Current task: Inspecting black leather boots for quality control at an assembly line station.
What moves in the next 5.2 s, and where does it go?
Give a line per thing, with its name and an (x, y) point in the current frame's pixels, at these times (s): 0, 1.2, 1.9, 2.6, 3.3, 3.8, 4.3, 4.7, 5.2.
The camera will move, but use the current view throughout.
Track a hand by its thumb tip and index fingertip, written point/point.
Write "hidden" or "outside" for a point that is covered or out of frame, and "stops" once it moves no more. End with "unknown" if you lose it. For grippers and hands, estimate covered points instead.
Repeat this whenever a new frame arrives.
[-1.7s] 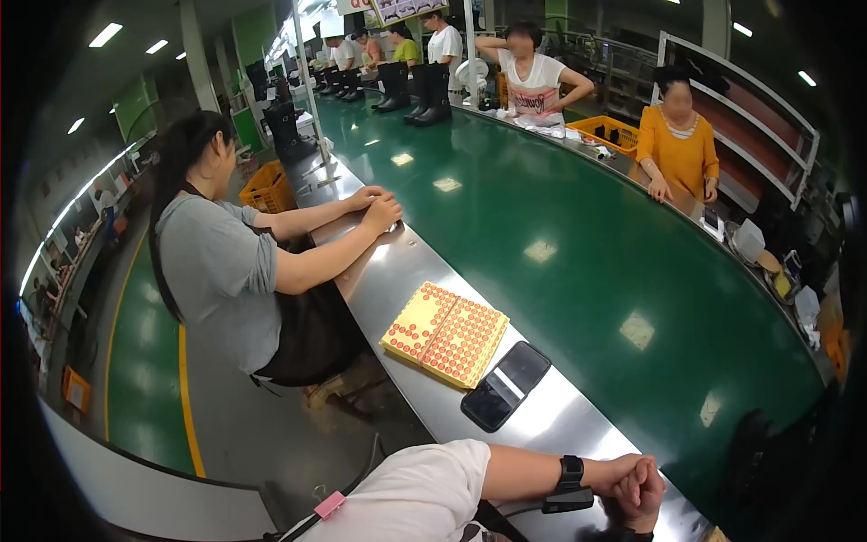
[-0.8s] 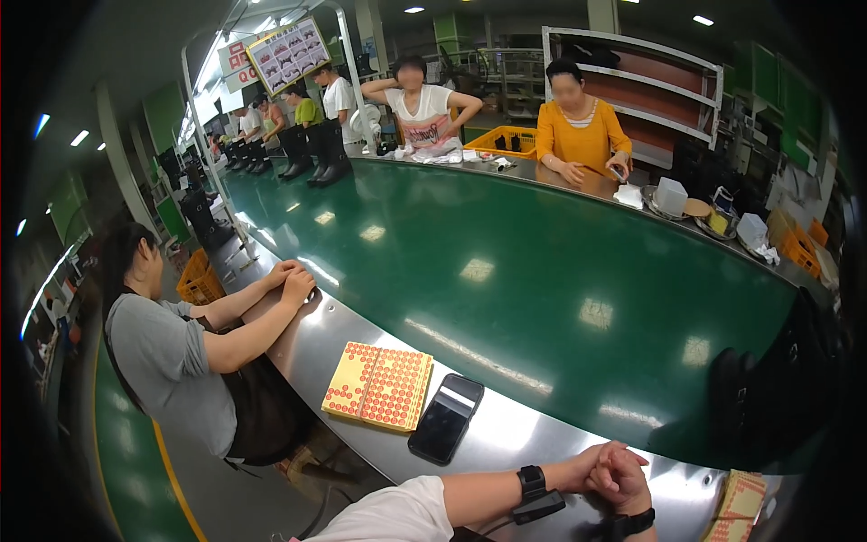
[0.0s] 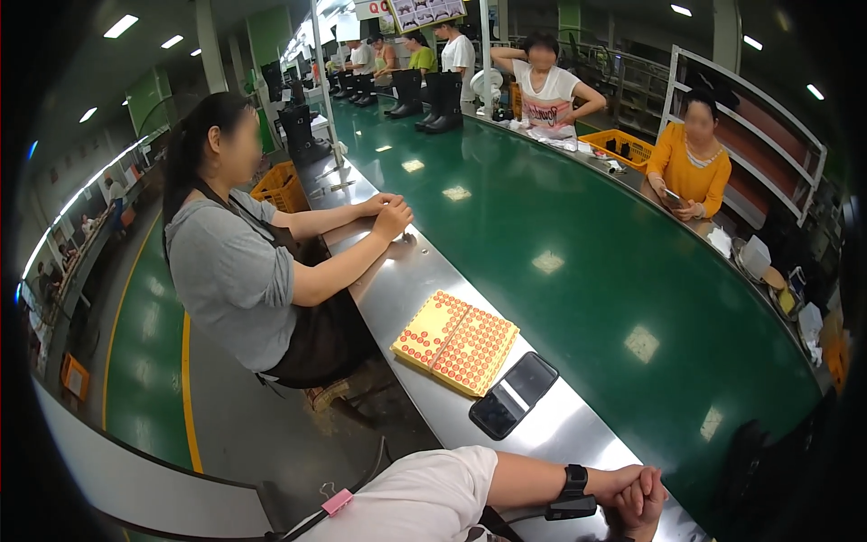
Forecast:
right hand: (663, 468)/(647, 486) (659, 471)/(642, 470) (648, 474)/(640, 474) (665, 473)/(649, 496) (656, 479)/(647, 480) (661, 476)/(646, 495) (640, 470)/(622, 472) (630, 463)/(615, 463) (635, 471)/(622, 476)

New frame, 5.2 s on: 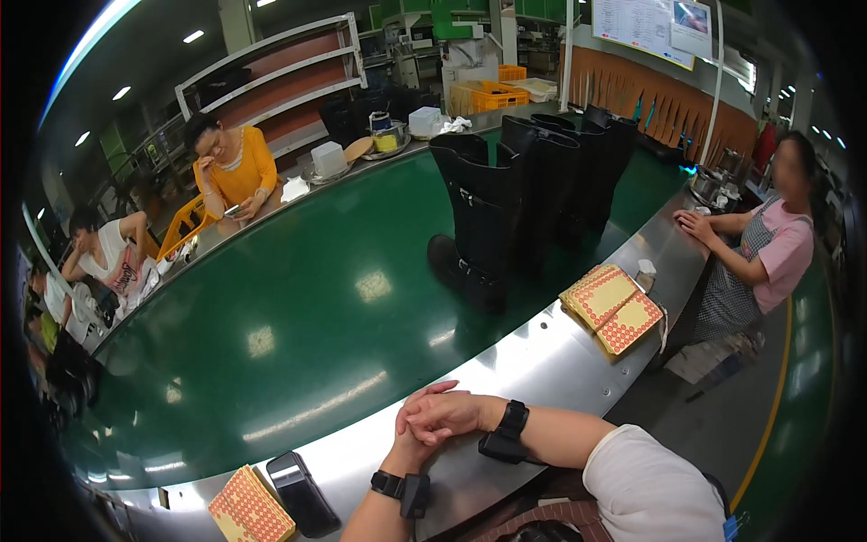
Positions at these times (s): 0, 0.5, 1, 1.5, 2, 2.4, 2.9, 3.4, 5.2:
pair of tall black buckled boots: (499, 214) (499, 214) (498, 227) (486, 225) (287, 298) (285, 331) (126, 508) stops
tall black quilted boot: (604, 173) (604, 173) (604, 173) (604, 173) (604, 173) (604, 173) (604, 173) (561, 187) (399, 342)
tall black quilted boot: hidden hidden hidden hidden (458, 247) (458, 247) (458, 247) (590, 168) (559, 335)
left hand: (426, 392)/(454, 386) (437, 388)/(460, 385) (446, 385)/(467, 380) (459, 368)/(475, 367) (458, 379)/(475, 374) (453, 384)/(470, 380) (440, 389)/(458, 385) (437, 393)/(454, 389) (460, 404)/(417, 377)
right hand: (406, 418)/(406, 433) (564, 162)/(549, 125) (531, 216)/(507, 176) (506, 157)/(509, 132) (296, 142)/(317, 120) (196, 330)/(202, 302) (341, 206)/(339, 154) (598, 150)/(607, 130) (567, 346)/(579, 319)

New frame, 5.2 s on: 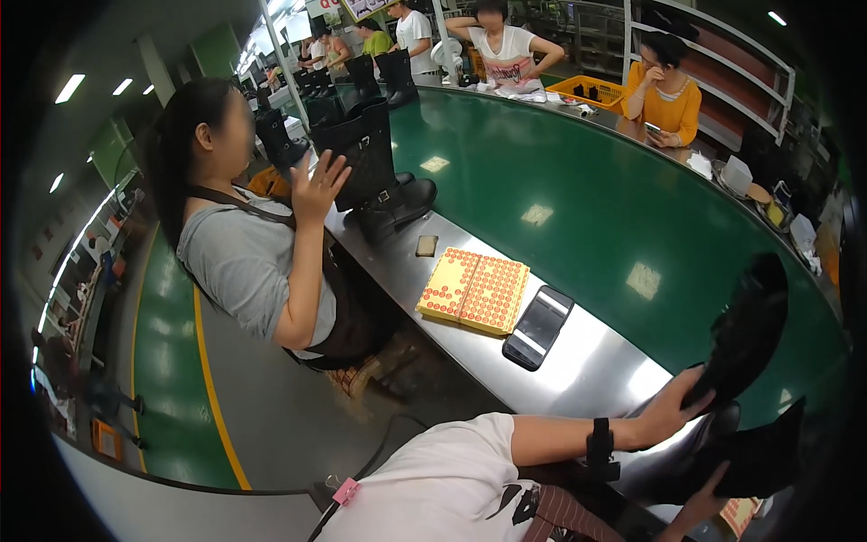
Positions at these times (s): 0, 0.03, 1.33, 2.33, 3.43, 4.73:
tall black quilted boot: (738, 339) (730, 337) (703, 370) (658, 436) (711, 346) (629, 323)
tall black quilted boot: (725, 461) (724, 461) (781, 465) stops
left hand: (707, 407)/(714, 366) (706, 393)/(708, 367) (655, 462)/(697, 439) (539, 513)/(546, 518) (698, 348)/(668, 248) (600, 424)/(601, 401)
right hand: (720, 471)/(739, 468) (726, 477)/(745, 471) (703, 384)/(702, 372) (722, 393)/(691, 413) (695, 379)/(692, 347) (622, 414)/(612, 433)

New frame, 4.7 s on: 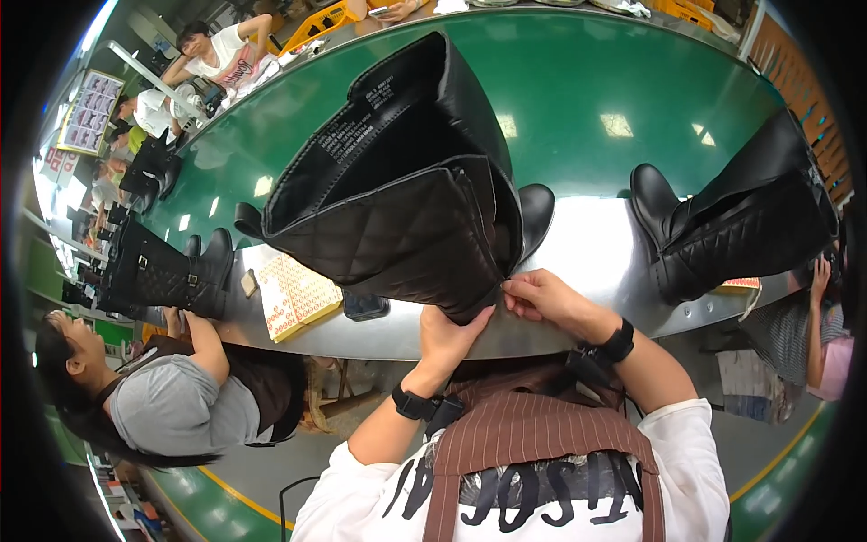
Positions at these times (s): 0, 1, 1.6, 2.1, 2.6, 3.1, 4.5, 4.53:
tall black quilted boot: (413, 210) (466, 143) (430, 197) (452, 176) (384, 203) stops
tall black quilted boot: (732, 217) (732, 217) (732, 217) (732, 217) (732, 217) (750, 227) (706, 206) (708, 206)
left hand: (490, 308)/(472, 287) (481, 194)/(500, 117) (502, 301)/(467, 261) (477, 266)/(432, 237) (419, 303)/(382, 288) (648, 275)/(639, 200) (625, 288)/(615, 300) (625, 288)/(616, 304)
right hand: (501, 285)/(507, 308) (503, 229)/(497, 273) (520, 239)/(533, 283) (616, 184)/(585, 226) (795, 242)/(834, 204) (752, 359)/(791, 332) (639, 303)/(650, 274) (640, 303)/(650, 275)

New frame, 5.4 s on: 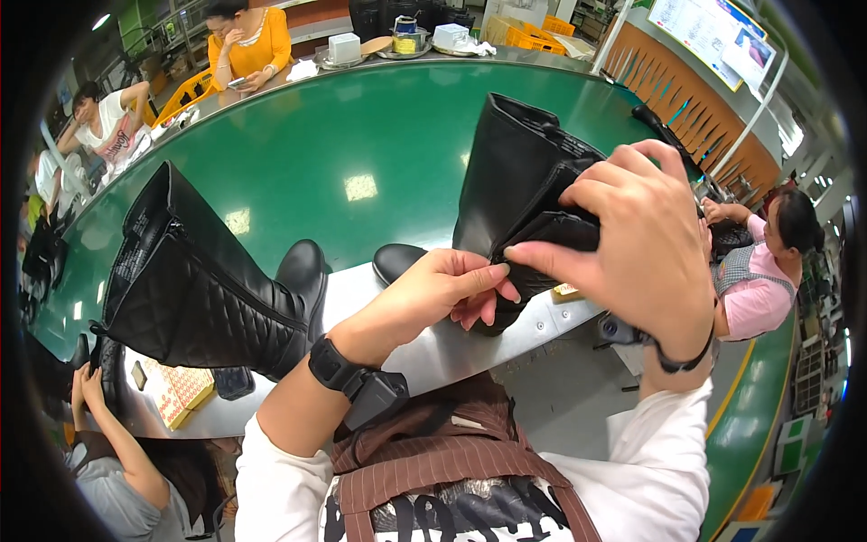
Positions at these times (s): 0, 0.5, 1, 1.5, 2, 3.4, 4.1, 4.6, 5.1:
tall black quilted boot: (515, 210) (525, 210) (523, 222) (506, 218) (501, 212) (532, 213) (510, 250) (524, 244) (536, 225)
left hand: (504, 267)/(513, 297) (510, 243)/(518, 279) (503, 249)/(505, 292) (504, 253)/(502, 297) (530, 227)/(533, 280) (418, 282)/(421, 301) (409, 271)/(411, 269) (375, 352)/(383, 337) (278, 378)/(254, 364)
right hand: (554, 240)/(579, 153) (573, 218)/(564, 116) (491, 320)/(523, 255) (554, 212)/(539, 151) (571, 213)/(512, 132) (501, 265)/(507, 258) (536, 260)/(514, 260) (532, 269)/(522, 259) (507, 280)/(517, 269)

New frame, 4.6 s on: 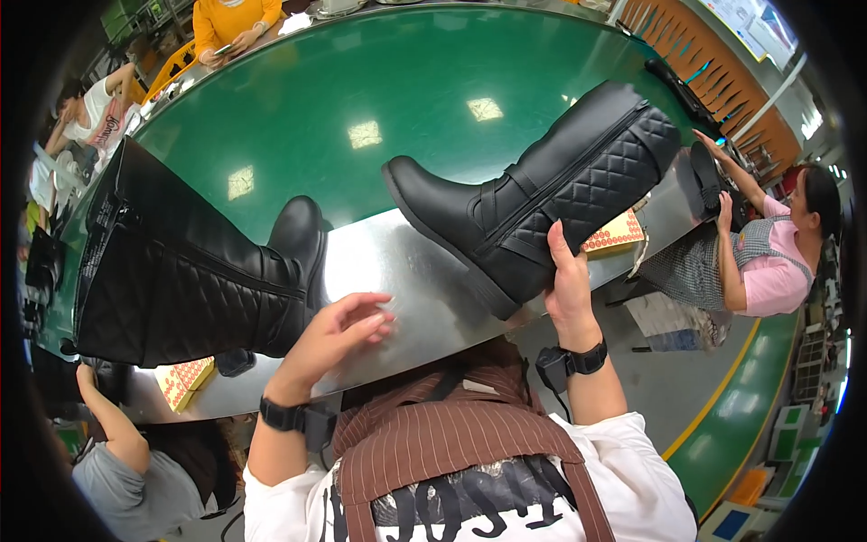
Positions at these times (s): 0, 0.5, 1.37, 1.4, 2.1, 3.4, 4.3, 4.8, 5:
tall black quilted boot: (192, 278) (192, 278) (221, 200) (218, 195) (247, 196) (364, 220) (415, 161) (275, 112) (258, 110)
tall black quilted boot: (545, 196) (561, 176) (490, 132) (487, 125) (449, 140) (490, 231) (601, 105) (424, 79) (396, 66)
left hand: (379, 320)/(388, 302) (277, 352)/(251, 339) (314, 227)/(315, 203) (312, 217)/(314, 193) (311, 213)/(324, 196) (346, 217)/(332, 182) (293, 208)/(329, 186) (282, 207)/(324, 183) (269, 208)/(303, 184)
right hand: (553, 225)/(541, 213) (525, 236)/(536, 224) (446, 192)/(436, 174) (440, 183)/(429, 166) (411, 189)/(396, 178) (450, 189)/(448, 165) (442, 178)/(412, 179) (437, 159)/(396, 160) (450, 159)/(416, 153)

